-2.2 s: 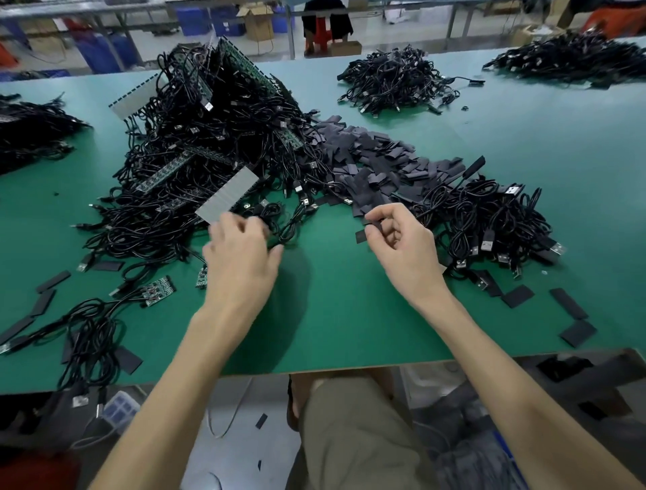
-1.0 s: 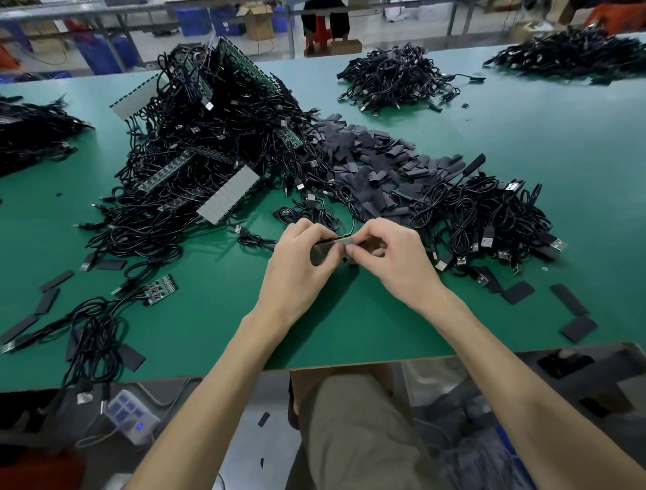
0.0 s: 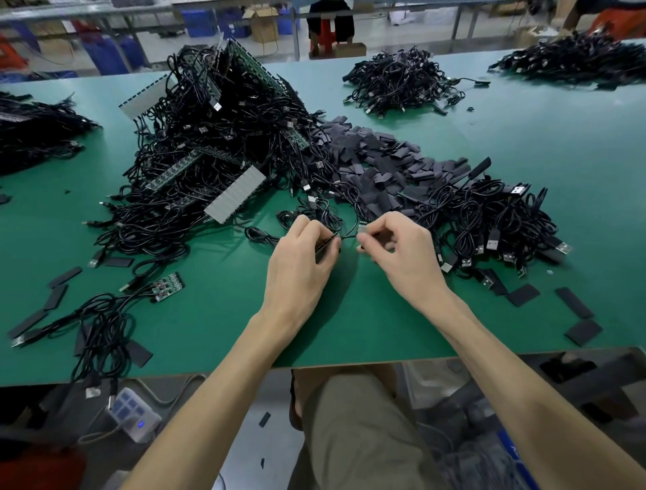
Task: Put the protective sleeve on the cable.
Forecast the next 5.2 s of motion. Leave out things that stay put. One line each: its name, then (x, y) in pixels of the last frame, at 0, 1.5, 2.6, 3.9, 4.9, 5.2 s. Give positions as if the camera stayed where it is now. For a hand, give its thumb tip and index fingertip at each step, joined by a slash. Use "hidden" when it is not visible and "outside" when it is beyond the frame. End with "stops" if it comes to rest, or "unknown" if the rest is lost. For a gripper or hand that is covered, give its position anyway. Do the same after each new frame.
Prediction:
circuit board strip with attached cables: (329, 245) (246, 278) stops
flat black protective sleeve: (371, 243) hidden (379, 220) (386, 218) (396, 217) (399, 221)
left hand: (336, 238)/(325, 247) (320, 229)/(319, 224) (361, 209)/(370, 233) (358, 217)/(363, 228) (354, 209)/(352, 235) (377, 218)/(373, 234)
right hand: (361, 235)/(366, 238) (388, 213)/(389, 215) (388, 212)/(375, 219) (395, 208)/(387, 222) (379, 218)/(381, 210) (381, 219)/(384, 215)

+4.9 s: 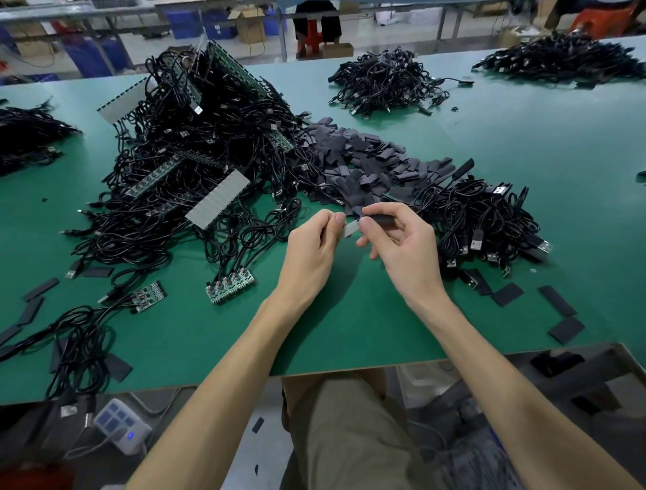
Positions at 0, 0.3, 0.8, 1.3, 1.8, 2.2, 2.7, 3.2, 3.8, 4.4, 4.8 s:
black USB cable with small circuit board: (343, 230) (337, 236) (337, 232) (341, 233) (339, 235) (341, 237) (342, 237) (342, 237) (341, 239) stops
flat black protective sleeve: (381, 220) (384, 223) (391, 222) (384, 219) (381, 217) (380, 223) (375, 224) (377, 222) (376, 225) (371, 227) (367, 229)
left hand: (338, 213)/(337, 239) (361, 221)/(358, 237) (346, 217)/(351, 239) (333, 204)/(350, 244) (336, 217)/(351, 249) (337, 217)/(337, 251) (336, 218)/(330, 250) (334, 217)/(330, 249) (335, 218)/(326, 249) (334, 221)/(313, 251) (331, 221)/(310, 249)
right hand: (364, 221)/(365, 214) (366, 222)/(368, 218) (376, 216)/(374, 214) (373, 217)/(370, 210) (368, 221)/(370, 207) (367, 226)/(367, 214) (360, 228)/(361, 214) (365, 224)/(366, 214) (362, 225)/(362, 218) (359, 230)/(358, 221) (356, 233)/(353, 223)

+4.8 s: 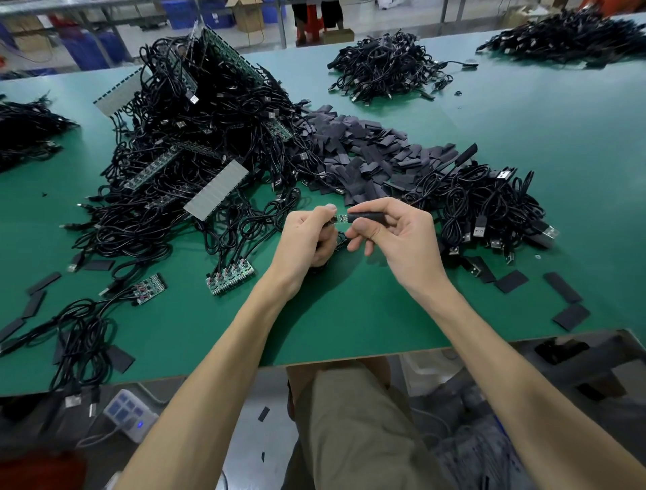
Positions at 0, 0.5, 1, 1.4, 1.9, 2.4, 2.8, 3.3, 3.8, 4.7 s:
black USB cable with small circuit board: (339, 232) (339, 232) (344, 235) (337, 236) (336, 237) (341, 227) (344, 226) (343, 225) (346, 222) (345, 219)
flat black protective sleeve: (366, 217) (365, 219) (382, 211) (377, 213) (372, 215) (368, 222) (370, 221) (367, 223) (358, 224) (355, 220)
left hand: (330, 210)/(308, 239) (334, 211)/(314, 244) (350, 216)/(349, 202) (346, 213)/(350, 207) (345, 216)/(351, 211) (343, 216)/(347, 213) (345, 216)/(350, 216) (344, 219)/(347, 216) (343, 221)/(346, 217) (341, 220)/(342, 214)
right hand: (355, 222)/(352, 211) (351, 225)/(348, 214) (369, 213)/(368, 203) (363, 215)/(363, 206) (360, 220)/(360, 209) (354, 230)/(360, 219) (358, 225)/(360, 211) (357, 223)/(357, 208) (354, 227)/(353, 212) (355, 223)/(356, 214)

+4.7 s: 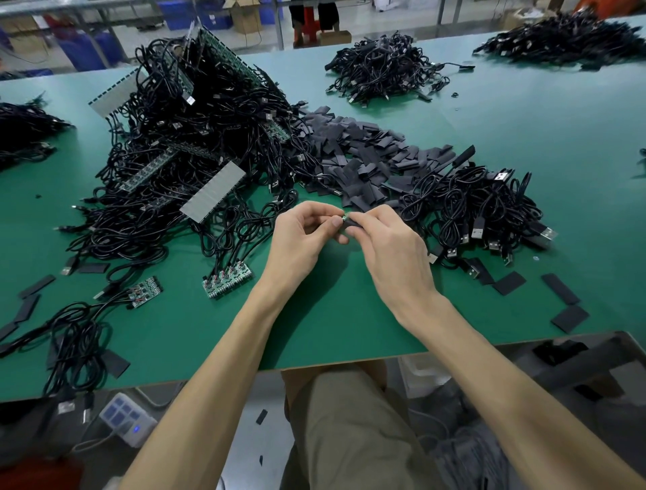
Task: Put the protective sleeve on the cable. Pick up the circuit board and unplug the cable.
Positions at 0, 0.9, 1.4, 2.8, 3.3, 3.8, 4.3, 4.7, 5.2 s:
circuit board strip with attached cables: (227, 280) (227, 280) (227, 280) (227, 280) (227, 280) (227, 280) (227, 280) (261, 268) (307, 252)
black USB cable with small circuit board: (342, 221) (340, 225) (335, 227) (336, 234) (368, 229) (365, 192) (441, 167) (446, 175) hidden
flat black protective sleeve: (352, 222) (353, 222) (354, 220) (358, 216) (408, 192) (379, 195) hidden hidden hidden
left hand: (337, 222)/(339, 216) (337, 222)/(341, 220) (332, 219)/(336, 216) (344, 222)/(342, 222) (368, 252)/(371, 227) (367, 170)/(370, 167) (428, 178)/(428, 162) (284, 256)/(256, 236) (304, 239)/(305, 242)
right hand: (352, 225)/(352, 216) (352, 226)/(351, 213) (350, 224)/(354, 202) (373, 212)/(369, 214) (423, 192)/(417, 194) (382, 201)/(372, 203) (366, 236)/(356, 229) (351, 222)/(348, 223) (332, 250)/(328, 229)

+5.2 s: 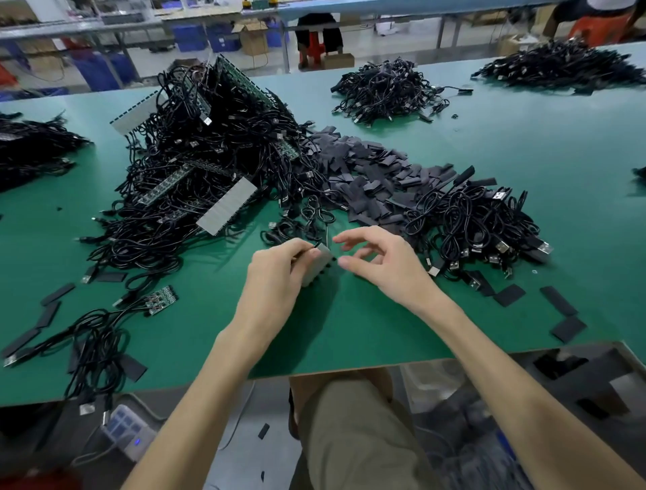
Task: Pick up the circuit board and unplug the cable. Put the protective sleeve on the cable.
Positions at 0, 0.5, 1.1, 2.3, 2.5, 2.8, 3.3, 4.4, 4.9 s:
circuit board strip with attached cables: (317, 263) (337, 256) (310, 252) (242, 269) stops
black USB cable with small circuit board: (322, 224) (331, 229) (336, 222) (363, 237) (374, 219) (320, 219) (319, 224) (328, 241) (321, 245)
flat black protective sleeve: hidden hidden hidden hidden hidden (352, 241) (355, 250) (376, 234) (371, 235)
left hand: (314, 251)/(314, 254) (335, 254)/(334, 258) (310, 249)/(309, 251) (363, 253)/(367, 228) (358, 223)/(368, 220) (323, 195)/(340, 193) (325, 223)/(332, 234) (336, 236)/(337, 244) (316, 236)/(319, 256)
right hand: (340, 261)/(336, 242) (343, 259)/(338, 255) (359, 236)/(356, 232) (382, 213)/(386, 218) (391, 207)/(386, 207) (371, 229)/(374, 209) (350, 255)/(353, 249) (369, 236)/(366, 227) (366, 234)/(357, 230)

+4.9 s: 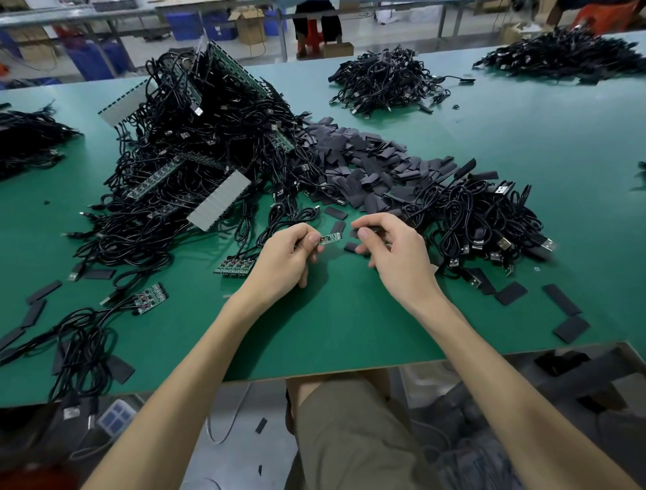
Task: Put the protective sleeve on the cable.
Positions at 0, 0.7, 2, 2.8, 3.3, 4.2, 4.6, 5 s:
black USB cable with small circuit board: (317, 242) (316, 245) (318, 248) (321, 249) (317, 246) (306, 251) stops
flat black protective sleeve: (369, 232) (358, 237) (347, 245) (347, 246) (345, 245) (336, 249) stops
left hand: (312, 233)/(315, 253) (308, 235)/(312, 257) (306, 238)/(311, 258) (310, 239)/(314, 259) (330, 248)/(330, 238) (330, 253)/(324, 249) stops
right hand: (364, 230)/(354, 227) (358, 241)/(347, 230) (351, 245)/(343, 244) (349, 247)/(343, 242) (348, 245)/(343, 240) (344, 250)/(335, 251) stops

